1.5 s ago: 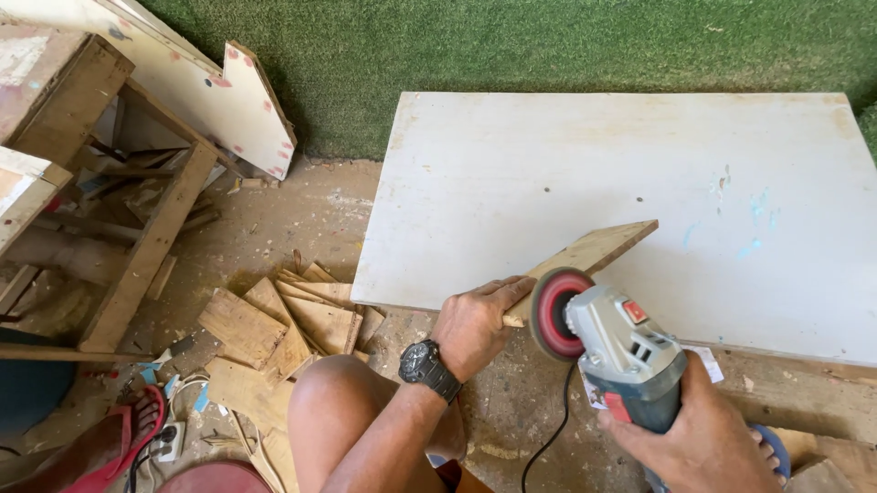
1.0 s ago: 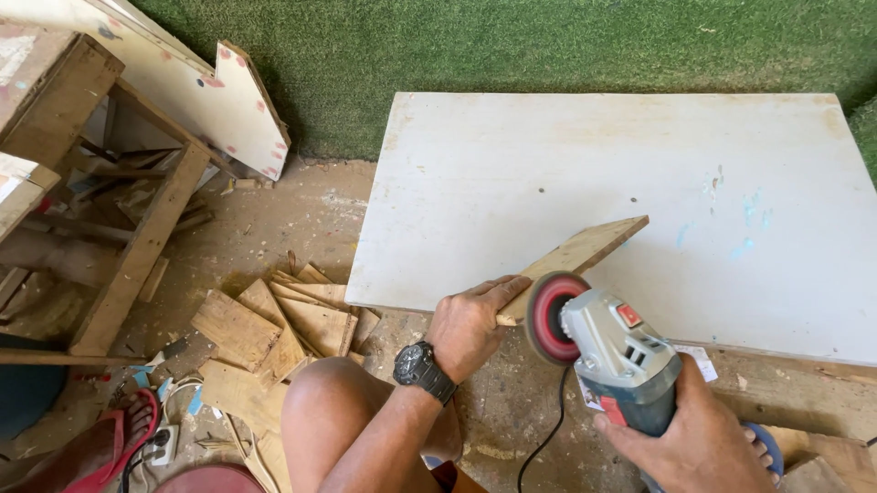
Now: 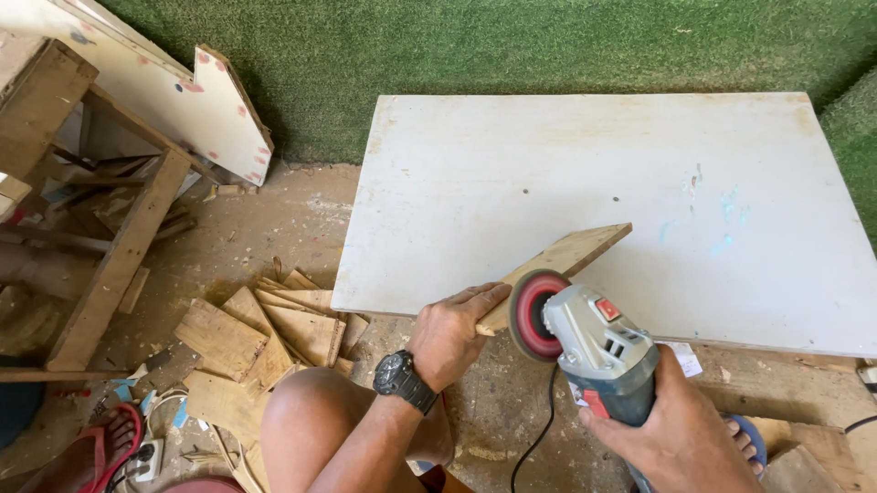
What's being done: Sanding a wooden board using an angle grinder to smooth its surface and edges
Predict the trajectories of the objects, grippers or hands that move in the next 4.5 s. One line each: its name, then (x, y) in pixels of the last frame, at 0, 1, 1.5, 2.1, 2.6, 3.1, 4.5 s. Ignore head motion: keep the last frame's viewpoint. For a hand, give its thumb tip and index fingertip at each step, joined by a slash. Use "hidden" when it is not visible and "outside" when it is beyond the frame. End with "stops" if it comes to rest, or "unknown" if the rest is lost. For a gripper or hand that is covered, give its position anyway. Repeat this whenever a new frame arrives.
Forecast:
angle grinder with red sanding disc: (604, 357) (616, 342) (667, 318) (686, 331) (644, 320) (614, 310) (640, 277)
small wooden board: (554, 270) (538, 276) (532, 277) (511, 270) stops
left hand: (493, 318)/(507, 286) (469, 331)/(494, 291) (458, 331)/(488, 294) (459, 305)/(463, 287) (460, 324)/(464, 315) (465, 329)/(465, 321) (456, 334)/(463, 325)
right hand: (590, 425)/(619, 356) (595, 402)/(621, 335) (631, 350)/(672, 313) (649, 365)/(673, 330) (613, 365)/(660, 325) (589, 358)/(639, 319) (605, 327)/(663, 284)

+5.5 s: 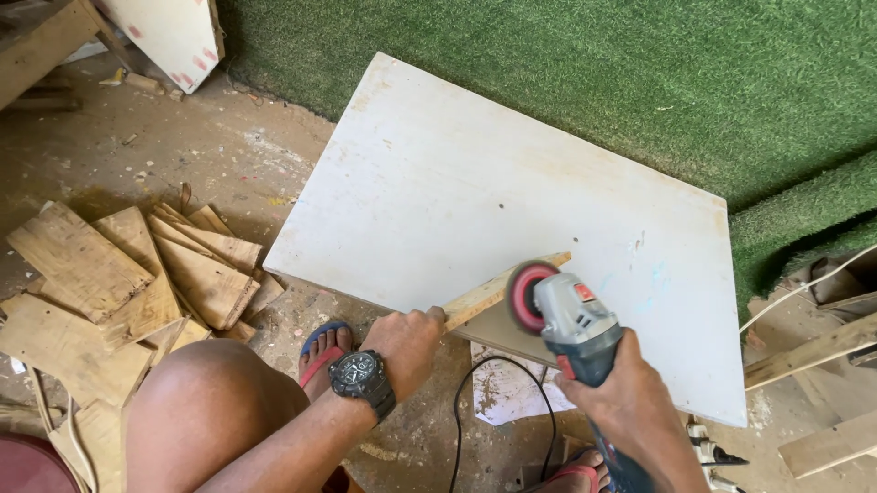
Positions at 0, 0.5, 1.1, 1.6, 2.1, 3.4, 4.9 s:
angle grinder with red sanding disc: (585, 341) (632, 309) (564, 348) (634, 314) (682, 343) (642, 356) (564, 366)
small wooden board: (499, 290) (501, 287) (496, 285) (504, 288) (468, 285) (497, 266) (522, 269)
left hand: (420, 338)/(429, 330) (423, 336)/(430, 327) (427, 334)/(429, 325) (421, 333)/(427, 325) (420, 326)/(426, 259) (448, 336)/(450, 290) (444, 322)/(475, 282)
right hand: (556, 384)/(601, 339) (596, 342)/(646, 322) (540, 384)/(583, 344) (599, 343)/(641, 318) (643, 365)/(670, 339) (608, 382)/(639, 349) (539, 420)/(575, 377)

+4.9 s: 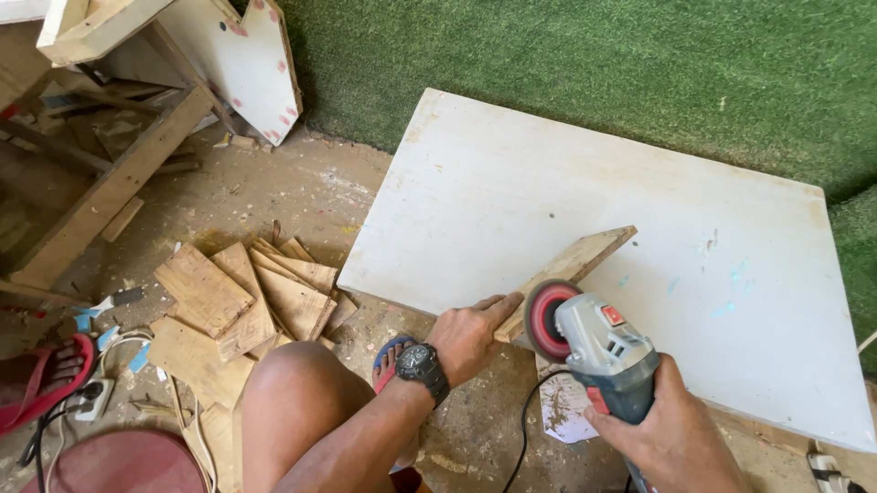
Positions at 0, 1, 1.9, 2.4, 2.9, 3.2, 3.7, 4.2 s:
angle grinder with red sanding disc: (614, 367) (604, 383) (645, 350) (636, 353) (651, 348) (720, 386) (705, 375) (630, 367)
small wooden board: (565, 274) (569, 282) (563, 285) (559, 288) (552, 278) (529, 267) (541, 281) (557, 286)
left hand: (493, 329)/(518, 290) (499, 342)/(521, 299) (496, 340)/(520, 296) (480, 336)/(514, 299) (474, 333)/(508, 292) (486, 317)/(492, 289) (499, 332)/(494, 296) (488, 339)/(495, 331)
right hand: (589, 420)/(628, 378) (588, 437)/(617, 379) (610, 387)/(659, 358) (604, 394)/(649, 344) (618, 387)/(661, 348) (671, 425)/(720, 366) (667, 409)/(702, 360) (608, 406)/(646, 368)

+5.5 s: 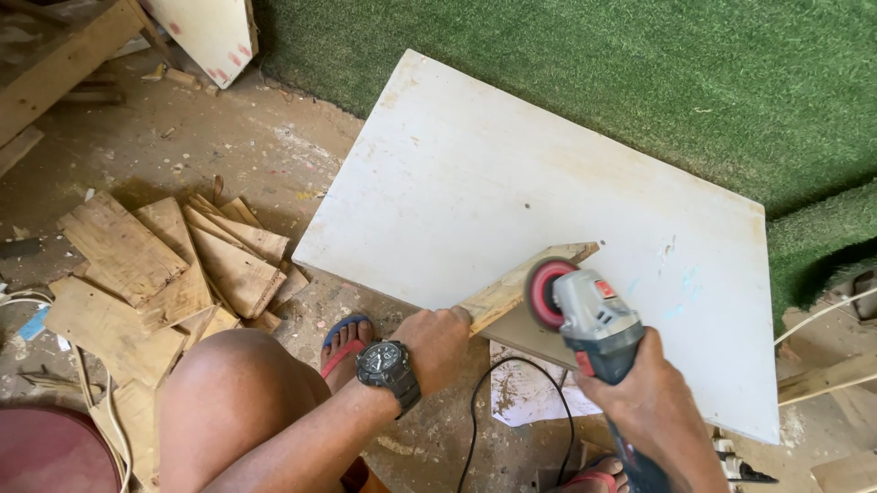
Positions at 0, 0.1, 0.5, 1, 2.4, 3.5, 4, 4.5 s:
angle grinder with red sanding disc: (604, 340) (618, 332) (579, 348) (648, 307) (656, 313) (652, 315) (606, 338) (587, 349)
right hand: (574, 381)/(622, 341) (586, 368)/(635, 341) (555, 386)/(598, 345) (615, 338)/(670, 321) (619, 344)/(672, 319) (616, 347)/(661, 328) (580, 380)/(623, 336) (567, 388)/(607, 346)

